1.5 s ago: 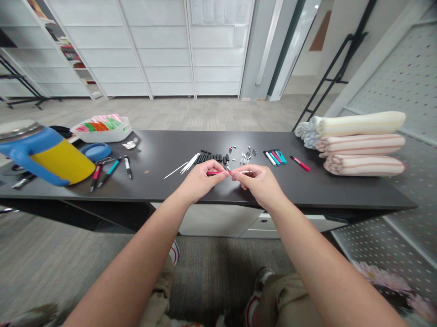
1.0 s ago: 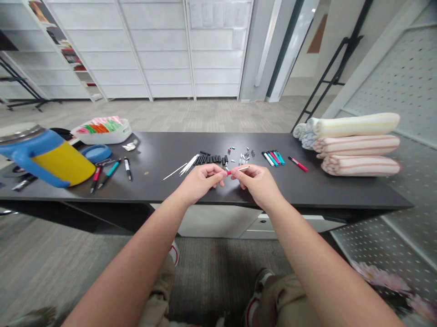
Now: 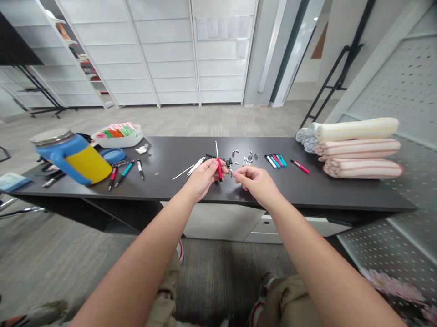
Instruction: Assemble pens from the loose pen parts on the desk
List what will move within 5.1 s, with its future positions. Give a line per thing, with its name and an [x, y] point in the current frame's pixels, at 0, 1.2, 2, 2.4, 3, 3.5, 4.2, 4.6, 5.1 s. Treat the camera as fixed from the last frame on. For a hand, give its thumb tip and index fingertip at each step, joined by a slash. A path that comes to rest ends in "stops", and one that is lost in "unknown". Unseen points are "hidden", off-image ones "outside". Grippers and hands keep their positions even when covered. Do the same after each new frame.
red pen barrel: [220, 169] [190, 166] [194, 172] [214, 176] [205, 171] [209, 174] [214, 175] [209, 178] [212, 182]
white ink refill: [217, 150] [195, 152] [201, 163] [222, 168] [205, 157] [214, 160] [226, 169] [222, 173] [224, 178]
black pen grip section: hidden [245, 179] [243, 180] [233, 180] [228, 180] [229, 181] [245, 168] [243, 171] [239, 175]
left hand: [220, 161]/[224, 165] [199, 163]/[195, 169] [198, 174]/[193, 177] [225, 182]/[221, 185] [221, 179]/[214, 179] [224, 180]/[214, 182] [222, 172]/[215, 184] [219, 176]/[210, 185] [221, 180]/[211, 188]
right hand: [233, 174]/[234, 177] [243, 181]/[242, 181] [241, 180]/[240, 182] [231, 183]/[228, 180] [231, 184]/[230, 181] [231, 184]/[230, 182] [245, 168]/[247, 168] [241, 173]/[243, 171] [236, 178]/[237, 175]

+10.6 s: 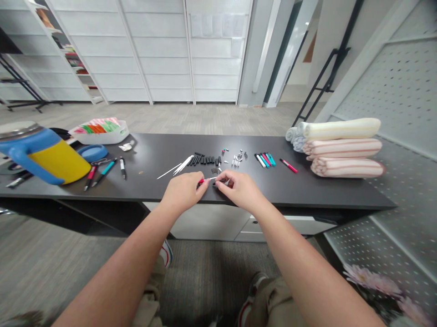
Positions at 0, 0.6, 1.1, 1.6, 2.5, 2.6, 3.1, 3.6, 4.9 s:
black pen grip section: [218, 183] [218, 182] [218, 183] [218, 183] [218, 183] [218, 183] [218, 183] [218, 183] [227, 173]
right hand: [218, 184]/[217, 184] [217, 184]/[217, 184] [218, 185]/[217, 184] [217, 185]/[216, 185] [217, 184]/[216, 185] [217, 184]/[216, 185] [217, 185]/[217, 185] [217, 185]/[217, 185] [226, 174]/[225, 173]

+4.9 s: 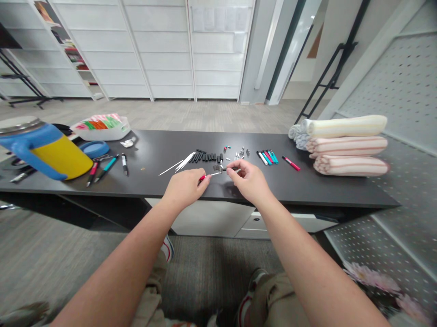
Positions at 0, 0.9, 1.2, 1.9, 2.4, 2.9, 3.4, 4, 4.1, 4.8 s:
black pen grip section: [229, 170] [226, 172] [226, 172] [226, 173] [224, 175] [220, 177] [215, 181] stops
left hand: [209, 177]/[201, 183] [206, 178]/[201, 184] [206, 178]/[201, 184] [205, 179]/[201, 185] [205, 179]/[201, 185] [206, 181]/[202, 186] [214, 186]/[209, 186] stops
right hand: [228, 171]/[227, 170] [226, 174]/[225, 172] [226, 174]/[226, 172] [227, 175]/[225, 173] [225, 177]/[223, 175] [222, 180]/[220, 178] [219, 180]/[218, 181] [219, 179]/[218, 183] [218, 180]/[218, 183] [218, 179]/[222, 188]

